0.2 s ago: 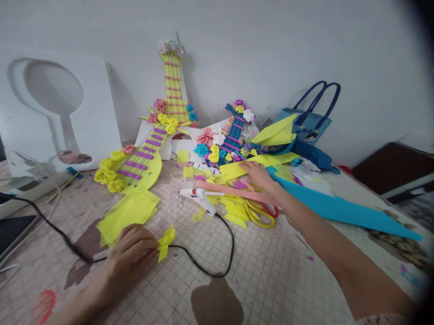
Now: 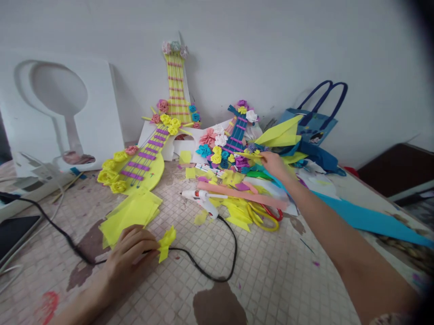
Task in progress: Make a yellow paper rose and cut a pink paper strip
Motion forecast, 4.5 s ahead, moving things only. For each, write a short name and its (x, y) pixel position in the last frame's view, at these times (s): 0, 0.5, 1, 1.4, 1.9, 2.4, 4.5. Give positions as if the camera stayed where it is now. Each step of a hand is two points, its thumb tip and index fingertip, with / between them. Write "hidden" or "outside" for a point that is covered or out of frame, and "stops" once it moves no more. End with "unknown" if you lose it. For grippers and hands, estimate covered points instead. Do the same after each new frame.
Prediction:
thin wooden stick: hidden hidden hidden hidden hidden (280, 151) (290, 168)
right hand: (262, 159)/(257, 158) (261, 175)/(257, 170) (264, 171)/(262, 170) (259, 174)/(258, 176) (264, 175)/(262, 175) (273, 157)/(271, 156) (290, 176)/(290, 177)

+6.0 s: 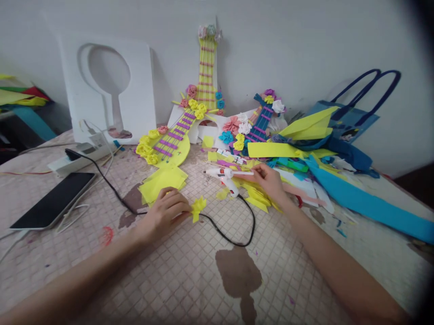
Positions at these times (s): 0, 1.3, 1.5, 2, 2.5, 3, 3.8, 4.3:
white hot glue gun: (224, 176) (242, 185) (241, 198) (231, 212) (230, 217) (231, 224) (243, 200) (240, 186)
left hand: (189, 212)/(191, 214) (193, 205)/(193, 205) (193, 205)/(193, 206) (194, 208)/(194, 208) (196, 210)/(196, 210) (196, 210)/(196, 211) (197, 210)/(198, 208) (195, 210)/(196, 205)
right hand: (253, 172)/(253, 174) (238, 198)/(241, 207) (236, 212)/(234, 211) (230, 220)/(237, 224) (230, 223)/(235, 226) (234, 230)/(231, 226) (239, 210)/(237, 208) (236, 197)/(237, 197)

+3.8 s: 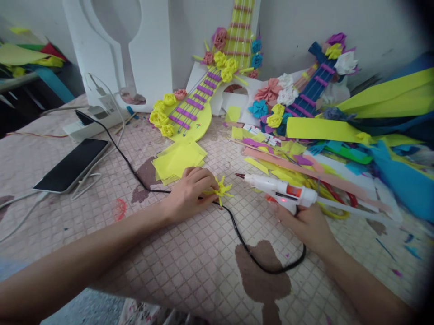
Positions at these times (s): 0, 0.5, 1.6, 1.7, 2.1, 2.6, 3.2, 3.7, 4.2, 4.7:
small yellow paper flower: (222, 190) (220, 190) (219, 189) (219, 189) (217, 188) (217, 188) (218, 189) (218, 189) (217, 189) (220, 202)
white hot glue gun: (281, 191) (276, 172) (243, 151) stops
thin wooden stick: hidden hidden hidden hidden hidden hidden (319, 129) (426, 129) outside (411, 137)
left hand: (217, 194)/(217, 192) (214, 195)/(215, 188) (209, 189)/(209, 191) (209, 189)/(209, 191) (207, 184)/(207, 186) (206, 188)/(208, 189) (205, 188)/(208, 190) (206, 187)/(208, 189) (205, 186)/(207, 187) (211, 178)/(218, 167)
right hand: (272, 202)/(268, 198) (267, 185)/(267, 185) (256, 167)/(252, 159) (266, 163)/(260, 159) (273, 140)/(273, 145) (257, 151)/(268, 150) (316, 152)/(309, 146) (363, 145)/(367, 142) (414, 142)/(432, 128) (360, 155)/(351, 149)

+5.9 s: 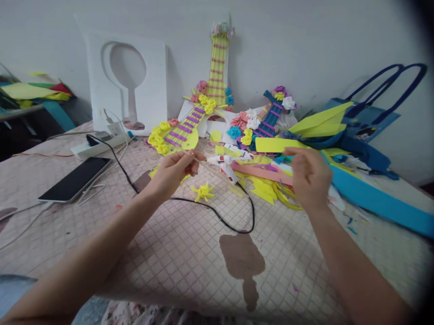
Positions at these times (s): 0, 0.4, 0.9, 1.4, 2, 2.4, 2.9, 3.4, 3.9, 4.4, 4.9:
small yellow paper flower: (203, 191) (203, 191) (203, 191) (205, 192) (201, 181) (192, 167) (217, 216) (218, 213) (218, 213) (217, 213) (217, 208)
white hot glue gun: (224, 163) (224, 163) (224, 163) (224, 163) (224, 163) (224, 163) (226, 160) (224, 153) stops
thin wooden stick: (216, 174) (217, 183) (230, 183) (230, 217) (224, 205) (227, 184) (230, 181) (234, 178) (239, 175) (222, 210) (221, 209)
left hand: (196, 152)/(205, 161) (216, 175)/(220, 180) (211, 178)/(213, 177) (197, 190)/(199, 189) (193, 182)/(193, 183) (184, 171)/(184, 172) (208, 211)/(210, 215) (210, 209)/(212, 211) (210, 209)/(213, 211) (209, 206)/(209, 205) (208, 210)/(205, 212)
right hand: (293, 160)/(281, 156) (232, 199)/(225, 199) (240, 194)/(240, 196) (235, 226)/(242, 225) (235, 210)/(239, 213) (233, 188)/(236, 189) (233, 166)/(235, 164) (229, 159)/(232, 156) (240, 179)/(238, 183) (230, 212)/(227, 211) (231, 212)/(231, 214)

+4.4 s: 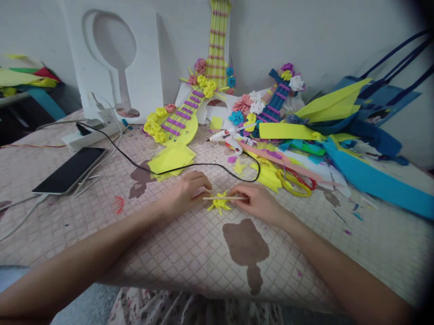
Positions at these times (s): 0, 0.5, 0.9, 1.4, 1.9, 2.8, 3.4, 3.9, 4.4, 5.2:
small yellow paper flower: (220, 202) (220, 197) (217, 195) (216, 194) (217, 194) (218, 195) (220, 191) stops
thin wooden stick: (224, 199) (223, 198) (222, 198) (224, 188) (223, 199) (221, 201) (219, 201) (218, 205) (221, 199) (219, 199)
left hand: (211, 195)/(211, 194) (210, 199)/(207, 202) (206, 193)/(207, 195) (201, 181)/(208, 179) (217, 204)/(217, 194) (218, 206)/(217, 194) (219, 198)/(219, 199) (221, 200)/(221, 201) (217, 197)/(218, 199) (220, 196)/(219, 198)
right hand: (233, 200)/(230, 200) (234, 201)/(233, 203) (232, 202)/(232, 205) (235, 194)/(235, 198) (230, 203)/(229, 204) (230, 205)/(228, 204) (230, 205)/(229, 207) (230, 207)/(226, 208) (234, 202)/(229, 202) (228, 201)/(225, 200)

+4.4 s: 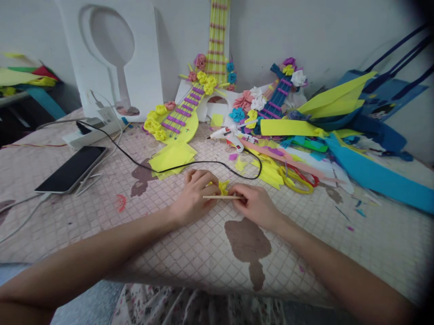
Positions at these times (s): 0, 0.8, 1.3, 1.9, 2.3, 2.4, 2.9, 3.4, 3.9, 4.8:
thin wooden stick: (222, 197) (221, 197) (221, 196) (226, 186) (229, 188) (229, 189) (230, 191) (227, 193) stops
right hand: (235, 200)/(230, 200) (230, 198)/(226, 198) (232, 198)/(228, 199) (237, 190)/(233, 191) (235, 194)/(233, 194) (234, 194)/(232, 194) (229, 196)/(229, 193) (227, 197)/(227, 194) (229, 196)/(224, 195) (225, 195)/(223, 194)

